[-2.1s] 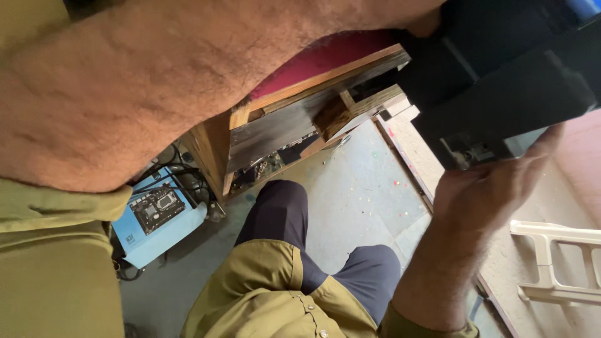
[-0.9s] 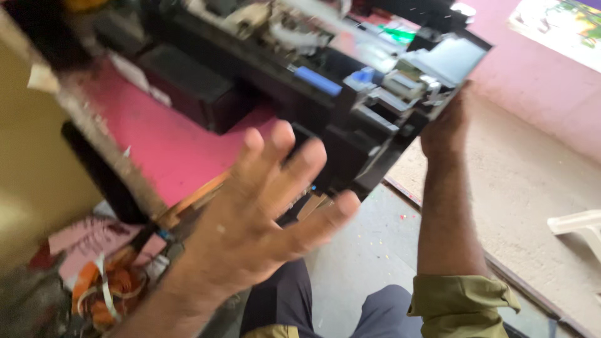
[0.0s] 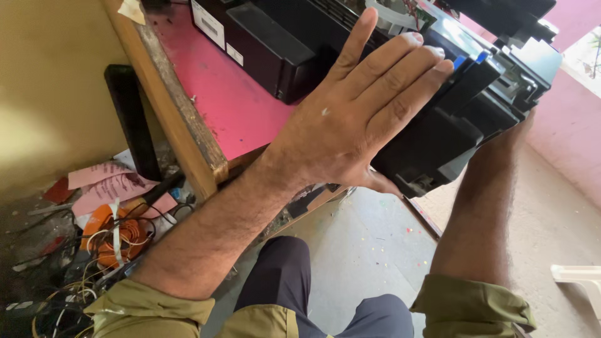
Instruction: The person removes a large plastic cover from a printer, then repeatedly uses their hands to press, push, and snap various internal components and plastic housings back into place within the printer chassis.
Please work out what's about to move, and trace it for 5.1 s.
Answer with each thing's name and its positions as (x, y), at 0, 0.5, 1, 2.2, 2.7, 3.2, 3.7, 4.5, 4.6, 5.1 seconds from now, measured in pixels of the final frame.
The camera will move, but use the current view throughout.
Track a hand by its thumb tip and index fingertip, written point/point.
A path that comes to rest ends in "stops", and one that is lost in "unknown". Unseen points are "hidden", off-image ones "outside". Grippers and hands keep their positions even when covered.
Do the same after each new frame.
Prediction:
black open-top printer: (376, 42) (380, 36) (375, 54) (437, 131) (440, 140) (448, 146) (450, 147) (454, 133) (445, 127) (558, 85)
left hand: (393, 203)/(444, 65) (390, 199)/(447, 75) (395, 125)/(457, 80) (409, 177)/(448, 93) (410, 157)/(439, 112) (417, 153)/(452, 112) (426, 160)/(460, 107) (419, 166)/(475, 105) (413, 185)/(469, 92) (558, 116)/(538, 30)
right hand: (508, 69)/(502, 58) (519, 66)/(540, 48) (417, 151)/(473, 129) (417, 188)/(491, 98) (412, 180)/(457, 141) (441, 188)/(459, 179) (442, 184)/(470, 166) (405, 210)/(391, 205) (398, 214)/(383, 211) (384, 204)/(373, 194)

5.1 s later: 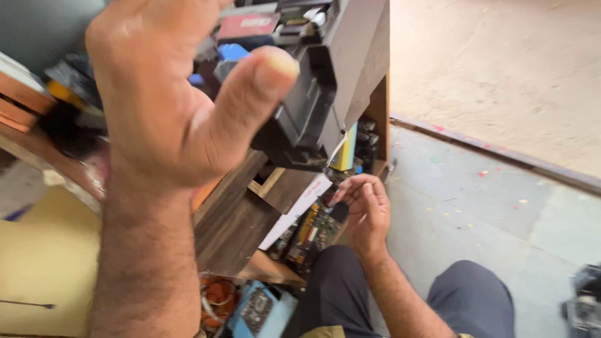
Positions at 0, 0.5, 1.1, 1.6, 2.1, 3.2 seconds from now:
black open-top printer: (286, 47) (258, 22) (228, 11) (217, 10) (179, 23) (210, 71)
left hand: (271, 97)/(242, 7) (189, 98)/(238, 43) (214, 119)/(237, 42) (186, 86)/(219, 25) (201, 80)/(235, 49) (268, 79)/(257, 70)
right hand: (370, 186)/(355, 181) (398, 131)/(390, 77) (414, 108)/(398, 60) (406, 91)/(375, 43) (308, 192)/(396, 112) (319, 154)/(285, 71)

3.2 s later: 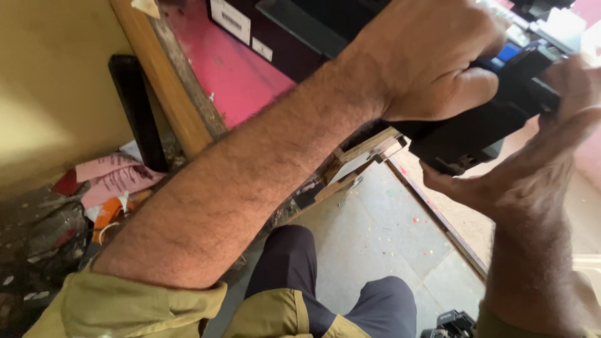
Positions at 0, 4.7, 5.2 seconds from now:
black open-top printer: (413, 28) (468, 162) (465, 159)
right hand: (427, 157)/(571, 97) (464, 184)/(427, 156) (450, 184)/(425, 153)

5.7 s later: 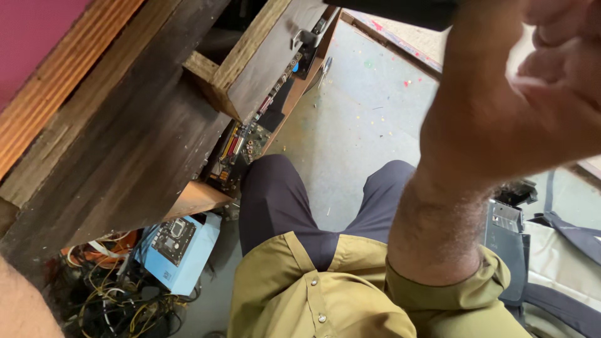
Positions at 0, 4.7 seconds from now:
black open-top printer: (404, 9) outside
right hand: outside/(501, 17) (382, 39)/outside

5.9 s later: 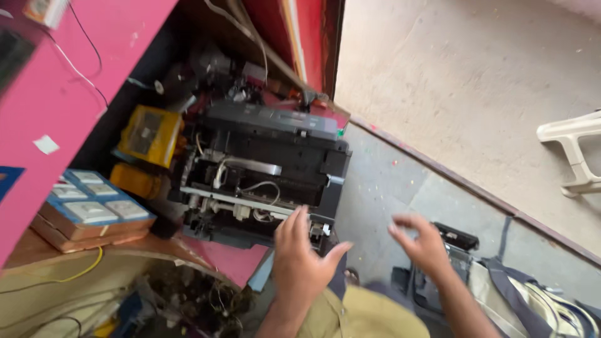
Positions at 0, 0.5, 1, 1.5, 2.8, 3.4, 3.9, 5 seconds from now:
black open-top printer: (263, 174) (251, 178) (266, 175) (261, 170) (250, 188) stops
left hand: (344, 247)/(301, 211) (357, 188)/(314, 167) (345, 178)/(317, 171) (341, 174)/(322, 172) (345, 174)/(316, 166) (346, 176)/(322, 171) (350, 173)/(324, 170) (337, 176)/(329, 172)
right hand: (392, 233)/(396, 222) (340, 157)/(334, 137) (341, 167)/(335, 161) (341, 164)/(341, 161) (326, 151)/(300, 117) (332, 149)/(305, 119) (332, 143)/(306, 114) (334, 151)/(307, 115)

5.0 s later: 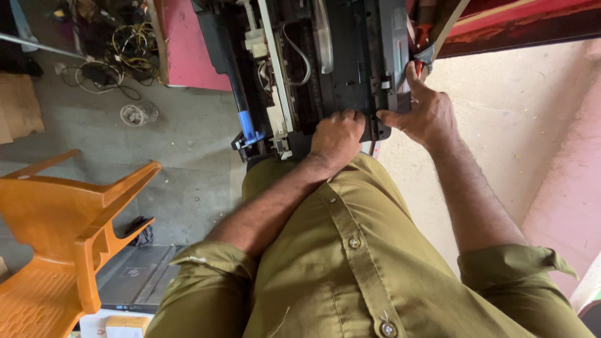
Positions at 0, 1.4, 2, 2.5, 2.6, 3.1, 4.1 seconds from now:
black open-top printer: (305, 49) (309, 55) (310, 48) (315, 55) (319, 54) (317, 55) (361, 68)
left hand: (353, 131)/(354, 120) (362, 131)/(357, 124) (368, 142)/(360, 113) (358, 147)/(358, 129) (356, 152)/(357, 132) (348, 154)/(349, 135) (346, 155)/(353, 126)
right hand: (382, 117)/(415, 64) (385, 124)/(416, 70) (412, 107)/(398, 111) (366, 138)/(368, 118) (361, 144)/(366, 118) (359, 151)/(359, 126) (364, 142)/(362, 135)

